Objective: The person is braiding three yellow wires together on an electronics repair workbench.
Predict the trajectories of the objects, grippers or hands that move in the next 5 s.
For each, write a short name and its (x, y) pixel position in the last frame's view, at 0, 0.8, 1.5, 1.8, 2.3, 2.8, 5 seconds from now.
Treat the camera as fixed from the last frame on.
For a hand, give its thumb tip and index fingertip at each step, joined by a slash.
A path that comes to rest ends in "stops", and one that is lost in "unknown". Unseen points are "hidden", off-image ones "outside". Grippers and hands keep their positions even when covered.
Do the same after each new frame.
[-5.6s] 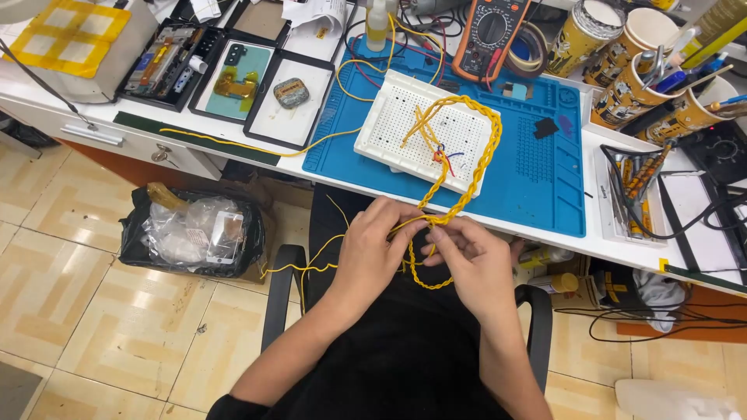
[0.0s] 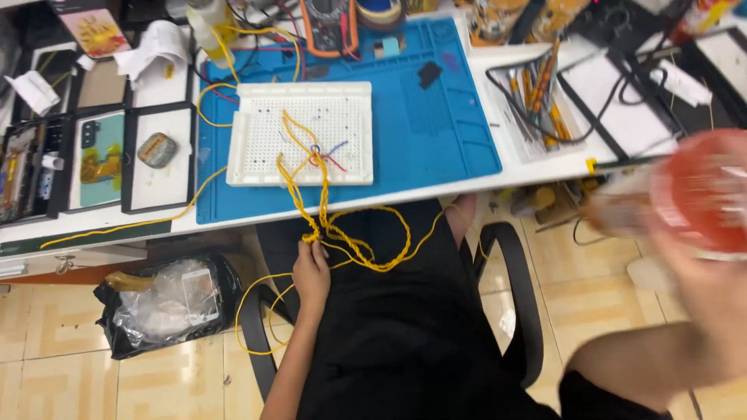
braided yellow wires: (327, 231) (333, 242) (333, 238) (331, 234) (333, 229) (333, 228) (282, 252)
plastic drink cup with red lid: hidden (356, 375) (380, 395) (386, 388) (382, 369) (378, 360) hidden

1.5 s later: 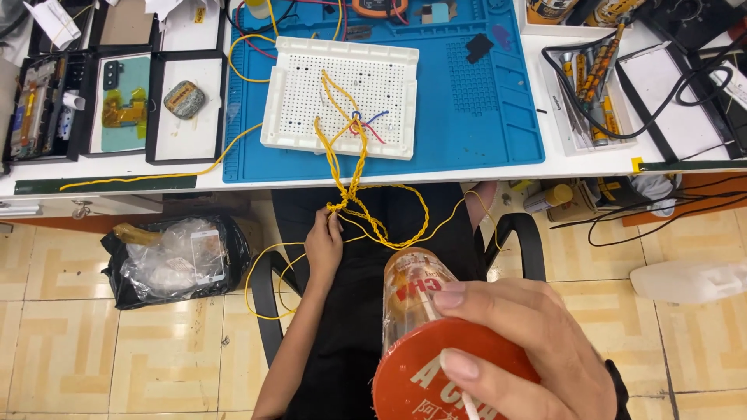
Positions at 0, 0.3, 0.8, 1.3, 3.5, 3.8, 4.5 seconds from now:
braided yellow wires: (350, 203) (349, 199) (351, 193) (352, 192) (296, 213) (328, 215) (362, 185)
plastic drink cup with red lid: (438, 344) (432, 342) (420, 325) (418, 316) hidden hidden hidden
left hand: (333, 216)/(332, 209) (333, 214)/(333, 209) (333, 214)/(333, 209) (333, 214)/(334, 209) (329, 219)/(334, 226) (332, 221)/(336, 231) (336, 213)/(338, 208)
right hand: (456, 379)/(454, 342) (426, 376)/(438, 305) (413, 380)/(422, 302) (403, 373)/(422, 286) outside (581, 277)/(573, 267) (440, 240)/(477, 216)

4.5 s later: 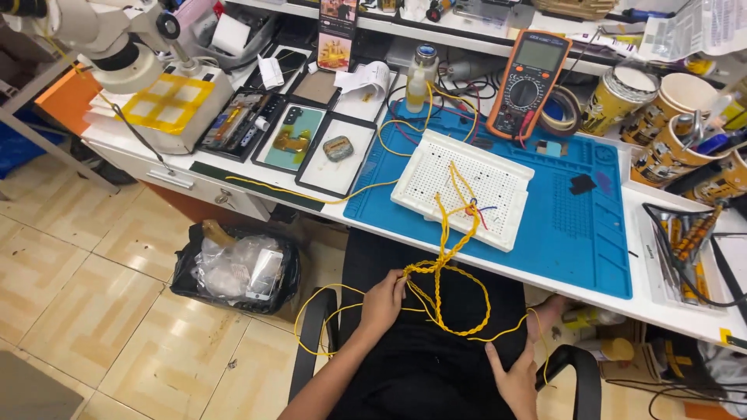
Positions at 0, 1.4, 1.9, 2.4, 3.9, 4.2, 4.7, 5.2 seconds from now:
braided yellow wires: (434, 266) (428, 266) (428, 266) (428, 265) (451, 255) (454, 251) (462, 248) (469, 258)
left hand: (404, 282)/(406, 278) (404, 282)/(405, 277) (404, 281)/(406, 278) (404, 282)/(406, 278) (457, 265)/(468, 263) (466, 263)/(472, 261) (472, 261)/(468, 249) (477, 278)/(473, 254)
right hand: (491, 344)/(531, 335) (490, 344)/(530, 336) (490, 345)/(530, 335) (489, 345)/(530, 337) (463, 288)/(458, 282) (480, 267)/(474, 260) (462, 303)/(481, 263) (502, 291)/(502, 245)

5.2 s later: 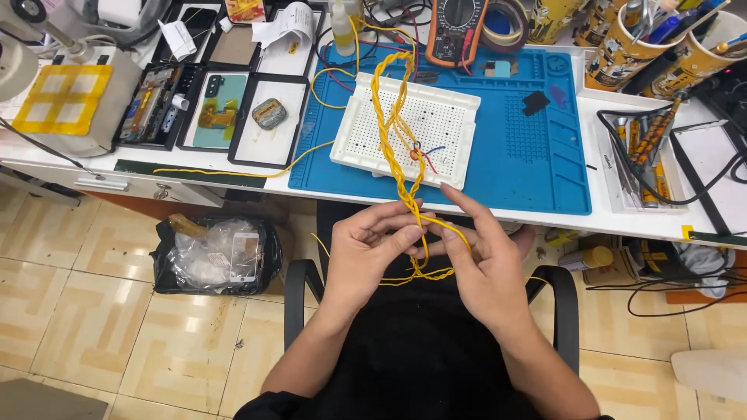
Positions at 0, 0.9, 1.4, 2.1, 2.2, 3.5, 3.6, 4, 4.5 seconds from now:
braided yellow wires: (412, 208) (356, 205) (352, 215) (399, 245) (399, 244) (385, 243) (385, 244) (378, 243) (373, 238)
left hand: (421, 227)/(418, 202) (374, 214)/(372, 206) (383, 224)/(378, 218) (433, 274)/(431, 264) (432, 276)/(431, 263) (418, 255)/(421, 244) (419, 255)/(421, 245) (416, 255)/(417, 243) (413, 262)/(404, 239)
right hand: (450, 234)/(443, 186) (430, 324)/(404, 318) (406, 310)/(401, 318) (444, 277)/(439, 260) (436, 279)/(433, 266) (440, 268)/(424, 238) (439, 270)/(424, 238) (426, 279)/(422, 234) (408, 296)/(417, 234)

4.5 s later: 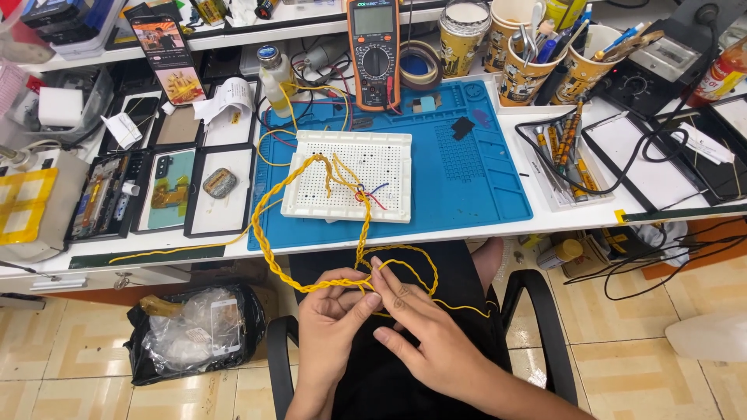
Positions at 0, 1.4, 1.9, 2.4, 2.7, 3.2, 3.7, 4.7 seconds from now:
braided yellow wires: (333, 283) (339, 246) (345, 234) (346, 231) (338, 231) (343, 221) (340, 228) (345, 223)
left hand: (377, 299)/(364, 278) (310, 253)/(314, 240) (349, 258)/(332, 237) (342, 252)/(335, 233) (335, 255)/(327, 236) (321, 247)/(324, 230) (329, 257)/(329, 244) (340, 254)/(331, 243)
right hand: (376, 334)/(372, 272) (442, 286)/(429, 249) (356, 246)/(344, 239) (356, 241)/(344, 233) (345, 247)/(337, 243) (342, 235)/(338, 239) (343, 234)/(341, 236) (353, 234)/(348, 230)

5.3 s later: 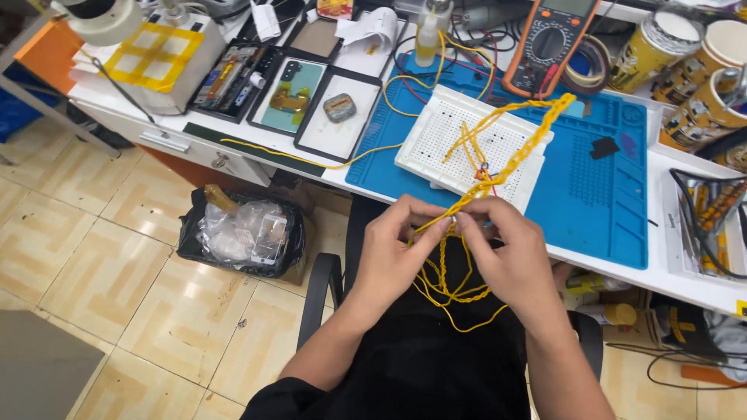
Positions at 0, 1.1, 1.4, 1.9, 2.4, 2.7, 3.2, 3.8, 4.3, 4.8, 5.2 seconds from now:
braided yellow wires: (461, 204) (499, 210) (555, 203) (523, 226) (486, 249) (485, 255) (450, 231) (461, 238) (464, 236) (457, 219) (473, 218)
left hand: (448, 223)/(444, 216) (467, 252)/(479, 219) (417, 238)/(414, 214) (270, 275)/(268, 246) (465, 276)/(470, 249) (467, 269)/(461, 266) (457, 242)/(443, 247) (483, 264)/(489, 247) (463, 251)/(469, 245) (453, 247)/(461, 215) (454, 278)/(463, 212)
right hand: (461, 216)/(461, 212) (479, 228)/(492, 214) (546, 211)/(553, 201) (525, 240)/(525, 232) (464, 265)/(458, 259) (464, 272)/(455, 259) (480, 269)/(475, 247) (473, 272)/(470, 256) (477, 253)/(476, 239) (467, 252)/(469, 236) (461, 256)/(476, 231)

